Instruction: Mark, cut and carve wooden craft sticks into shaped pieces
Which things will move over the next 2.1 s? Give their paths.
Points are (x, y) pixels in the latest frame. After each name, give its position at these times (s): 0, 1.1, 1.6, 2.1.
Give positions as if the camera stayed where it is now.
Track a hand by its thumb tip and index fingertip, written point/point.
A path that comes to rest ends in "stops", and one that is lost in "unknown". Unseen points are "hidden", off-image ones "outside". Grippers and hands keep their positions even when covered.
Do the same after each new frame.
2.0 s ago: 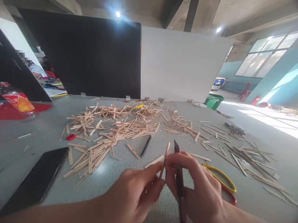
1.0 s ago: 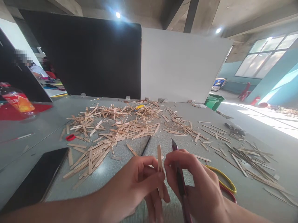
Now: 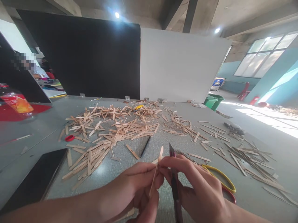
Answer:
pink utility knife: (176, 185) (183, 179) (161, 191) (161, 191)
scissors with red and yellow handles: (210, 173) (210, 173) (210, 173) (203, 172)
notched wooden craft stick: (156, 170) (154, 151) (154, 151) (162, 161)
left hand: (163, 167)/(163, 191) (156, 154)/(154, 173) (152, 157)/(156, 161) (159, 163)/(157, 173)
right hand: (170, 172)/(163, 167) (178, 159)/(172, 151) (176, 181)/(158, 181) (212, 175)/(214, 184)

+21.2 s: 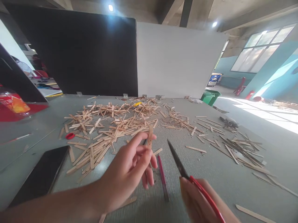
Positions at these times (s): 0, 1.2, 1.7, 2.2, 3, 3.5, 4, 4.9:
pink utility knife: (163, 177) (163, 177) (163, 177) (163, 177) (163, 177) (174, 161) (184, 159) (184, 159)
scissors with red and yellow handles: hidden (184, 161) (182, 162) (182, 162) (190, 152) (195, 156) stops
notched wooden craft stick: hidden hidden (142, 148) (140, 152) hidden hidden (133, 143) (115, 153)
pen-marked wooden craft stick: hidden (137, 150) (144, 154) hidden hidden (130, 142) (132, 142) (136, 143)
left hand: (155, 146)/(154, 141) (135, 147)/(135, 143) (141, 154)/(132, 154) (137, 159)/(135, 156) (151, 157)/(149, 158) (150, 157)/(150, 161) (131, 138)/(131, 133) (137, 141)/(135, 143)

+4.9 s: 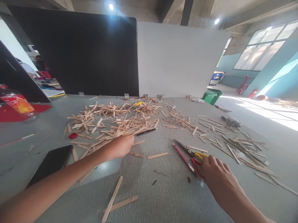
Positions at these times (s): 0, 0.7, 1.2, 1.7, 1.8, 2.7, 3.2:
pink utility knife: (184, 159) (184, 159) (184, 159) (184, 166) (181, 172) hidden (176, 170)
pen-marked wooden craft stick: (137, 143) (152, 152) (153, 154) (154, 155) (154, 155) (144, 142) (151, 149)
left hand: (138, 141)/(136, 143) (159, 165)/(161, 146) (160, 167)/(160, 145) (162, 165)/(162, 150) (160, 164)/(163, 150) (155, 149)/(151, 133) (160, 158)/(160, 138)
right hand: (216, 176)/(204, 170) (206, 171)/(199, 169) (205, 170)/(197, 165) (189, 172)/(181, 173) (188, 175)/(178, 175) (190, 149)/(173, 142) (173, 167)/(165, 161)

